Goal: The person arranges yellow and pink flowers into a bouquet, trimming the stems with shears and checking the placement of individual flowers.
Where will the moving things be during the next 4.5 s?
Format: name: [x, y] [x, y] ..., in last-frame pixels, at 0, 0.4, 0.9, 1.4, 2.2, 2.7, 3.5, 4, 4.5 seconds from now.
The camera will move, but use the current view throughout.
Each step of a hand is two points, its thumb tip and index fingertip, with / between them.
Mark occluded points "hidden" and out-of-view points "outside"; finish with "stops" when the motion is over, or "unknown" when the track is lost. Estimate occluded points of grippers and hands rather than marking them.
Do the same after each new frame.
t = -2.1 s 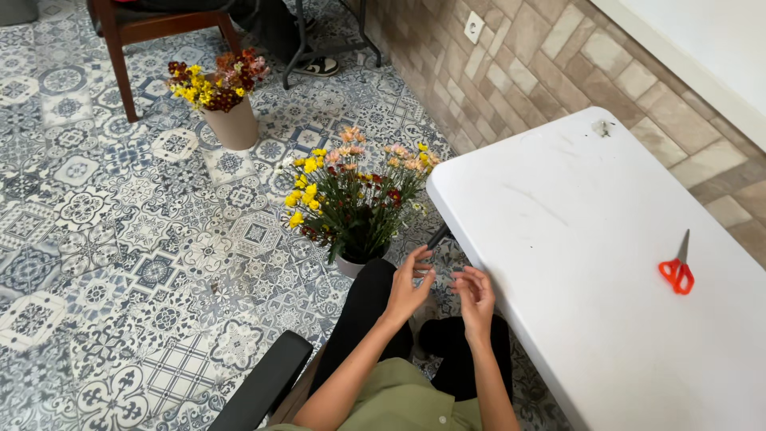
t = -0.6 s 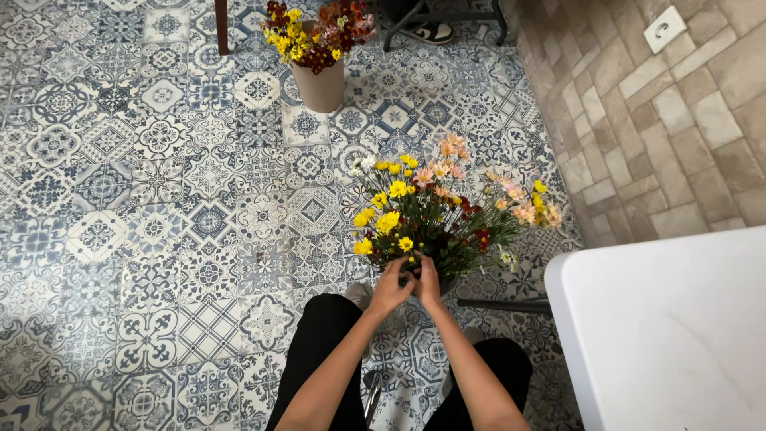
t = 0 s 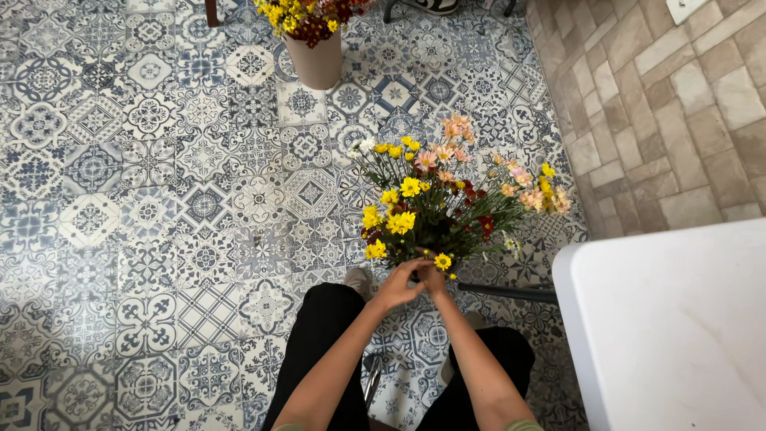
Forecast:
yellow chrysanthemum stem: [401, 233] [407, 236] [437, 220] [458, 207] [464, 177] [457, 221] [467, 254] [481, 278] [556, 344]
left hand: [428, 280]/[432, 260] [433, 285]/[436, 260] [420, 266]/[415, 250] [427, 237]/[422, 237] [439, 237]/[436, 240] [436, 266]/[418, 243] [432, 290]/[438, 250] [464, 304]/[452, 289] [517, 365]/[522, 316]
right hand: [417, 258]/[418, 263] [430, 258]/[431, 266] [440, 245]/[439, 246] [440, 243]/[448, 260] [432, 248]/[444, 230] [434, 258]/[437, 256] [432, 265]/[438, 266] [449, 275]/[458, 283] [492, 315]/[505, 336]

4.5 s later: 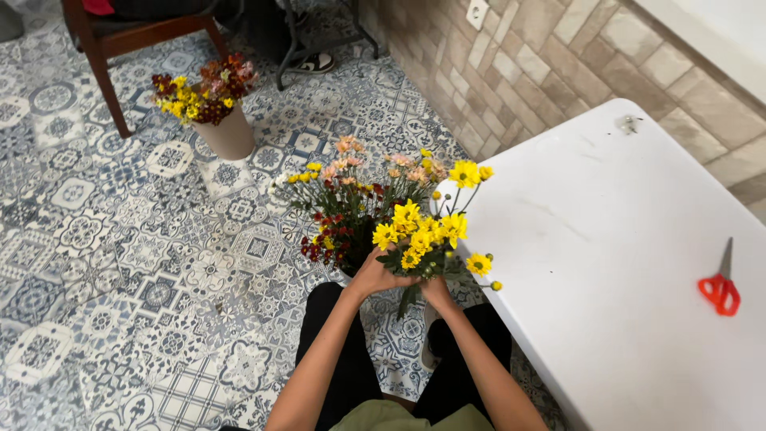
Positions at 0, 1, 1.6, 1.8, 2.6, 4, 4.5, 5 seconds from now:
yellow chrysanthemum stem: [426, 242] [501, 252] [573, 281] [593, 301] [612, 336] [622, 347] [617, 349] [615, 359]
left hand: [422, 277]/[416, 244] [514, 306]/[494, 245] [552, 281]/[550, 246] [586, 307]/[576, 275] [567, 315]/[564, 326] [536, 278]/[533, 283] [552, 288]/[504, 260] [681, 421]/[696, 420]
right hand: [404, 258]/[415, 267] [514, 333]/[511, 319] [593, 359]/[597, 334] [618, 367]/[614, 351] [647, 388]/[643, 367] [670, 398]/[664, 391] [657, 395]/[665, 387] outside

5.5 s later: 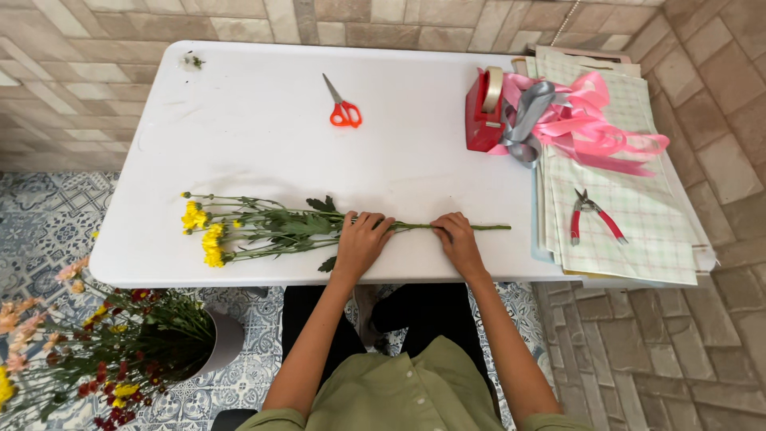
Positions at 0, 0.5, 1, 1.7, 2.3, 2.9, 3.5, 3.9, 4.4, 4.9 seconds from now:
red-handled pruning shears: [589, 213] [589, 213] [584, 208] [595, 198] [532, 238] [524, 245] [521, 238] [519, 239] [517, 239] [511, 235]
left hand: [394, 231]/[393, 221] [394, 230]/[392, 220] [392, 226]/[392, 217] [394, 227]/[394, 218] [412, 226]/[405, 212] [445, 220]/[444, 217] stops
right hand: [435, 227]/[431, 225] [541, 212]/[552, 203] [560, 224]/[594, 207] [573, 218]/[610, 201] [531, 245]/[519, 228] [514, 249]/[513, 246] [508, 248]/[507, 244] [506, 249]/[506, 243] [507, 248]/[505, 246] [508, 245]/[505, 253]

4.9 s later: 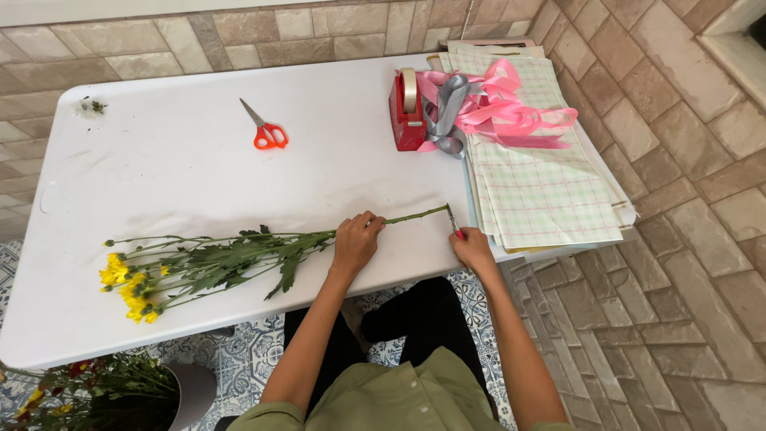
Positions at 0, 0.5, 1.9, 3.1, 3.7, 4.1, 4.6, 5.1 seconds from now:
yellow chrysanthemum stem: [268, 248] [263, 247] [271, 251] [279, 253] [278, 254] [284, 243] [271, 188] [280, 186]
red-handled pruning shears: [455, 226] [452, 226] [417, 181] stops
left hand: [384, 224]/[382, 222] [380, 223]/[380, 224] [380, 226]/[381, 227] [380, 229]/[380, 230] [346, 245]/[339, 224] [302, 243]/[296, 228] [280, 192]/[277, 176] [289, 203]/[280, 179]
right hand: [453, 237]/[453, 244] [450, 238]/[454, 241] [405, 190]/[414, 168] [443, 167]/[439, 160] [399, 200]/[397, 191] [371, 223]/[372, 222] [343, 177]/[344, 175] [341, 190]/[342, 184]

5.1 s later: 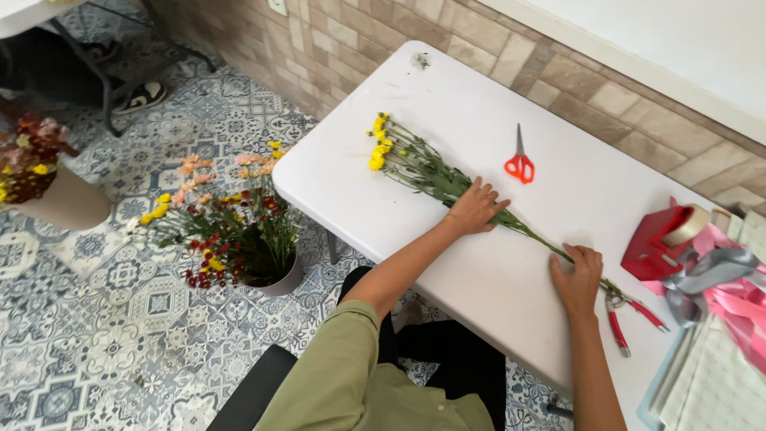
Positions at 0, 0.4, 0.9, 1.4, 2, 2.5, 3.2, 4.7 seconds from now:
yellow chrysanthemum stem: [467, 198] [455, 180] stops
pale pink chrysanthemum stem: [254, 180] [254, 180] [254, 180] [254, 180] [254, 180] [259, 182] [249, 203] [264, 201]
left hand: [494, 225]/[505, 202] [429, 220]/[431, 210] [331, 220]/[330, 214] [267, 234]/[266, 223] [243, 209]/[239, 196] [260, 196]/[256, 190] [230, 201]/[229, 199] [259, 212]/[245, 217]
right hand: [551, 253]/[557, 249] [462, 219]/[463, 217] [335, 213]/[334, 215] [275, 218]/[272, 219] [264, 215]/[263, 215] [269, 224]/[267, 223] [254, 236]/[254, 238] [280, 226]/[280, 234]

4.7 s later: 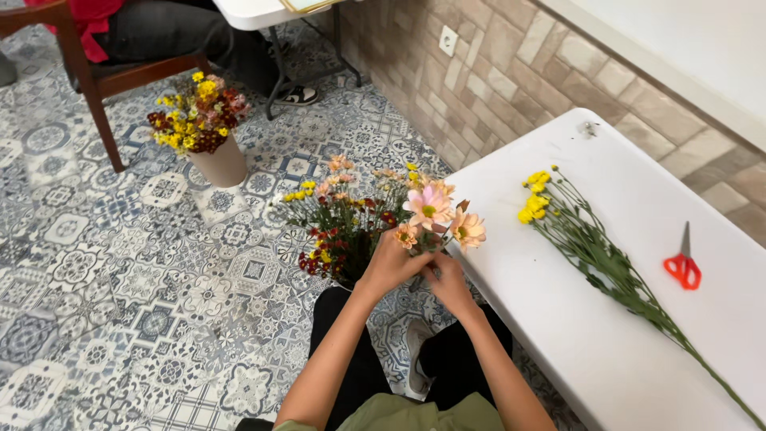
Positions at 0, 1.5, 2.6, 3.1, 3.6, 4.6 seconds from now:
pale pink chrysanthemum stem: [431, 237] [665, 405] [638, 338] [630, 339] [647, 350] [638, 341]
left hand: [435, 250]/[423, 251] [654, 377]/[663, 359] [592, 291]/[578, 277] [600, 322]/[581, 322] [637, 349]/[641, 346] [634, 340]/[635, 338]
right hand: [422, 261]/[419, 269] outside [669, 357]/[665, 354] [653, 357]/[651, 353] [703, 404]/[706, 396] outside

